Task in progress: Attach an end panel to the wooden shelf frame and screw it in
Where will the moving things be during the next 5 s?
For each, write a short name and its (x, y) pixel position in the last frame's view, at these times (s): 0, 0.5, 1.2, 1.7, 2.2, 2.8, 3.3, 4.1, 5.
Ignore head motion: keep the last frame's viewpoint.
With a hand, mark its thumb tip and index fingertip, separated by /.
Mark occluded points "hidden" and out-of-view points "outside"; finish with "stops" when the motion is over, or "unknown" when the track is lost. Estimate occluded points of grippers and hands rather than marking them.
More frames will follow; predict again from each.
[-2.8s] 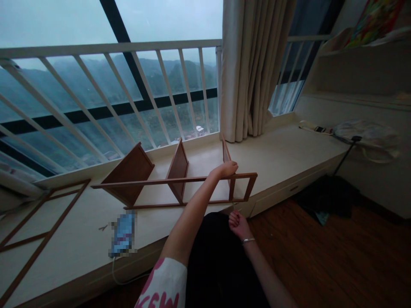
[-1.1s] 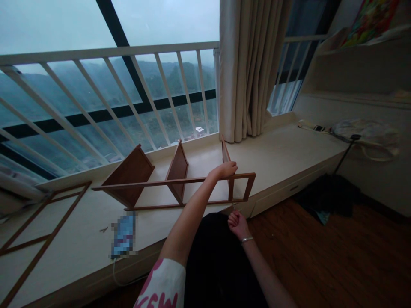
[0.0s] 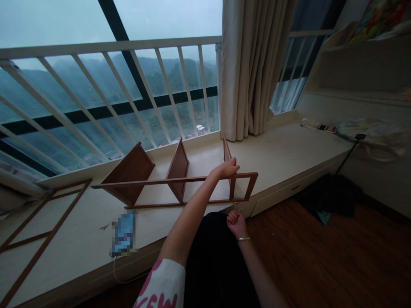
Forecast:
small metal hex key: (234, 208) (234, 208) (234, 208) (235, 208) (235, 208) (235, 208) (235, 207) (248, 231) (222, 209)
left hand: (237, 167)/(236, 167) (237, 167)/(236, 166) (238, 167)/(237, 167) (238, 168)/(237, 167) (238, 167)/(237, 167) (238, 167)/(237, 167) (239, 168)/(237, 167) (241, 163)/(236, 163) (215, 185)/(211, 184)
right hand: (236, 210)/(239, 217) (235, 210)/(237, 216) (236, 211)/(239, 217) (236, 209)/(237, 216) (235, 211)/(240, 216) (235, 210)/(239, 217) (236, 211)/(239, 217) (249, 235)/(252, 243) (228, 216)/(223, 222)

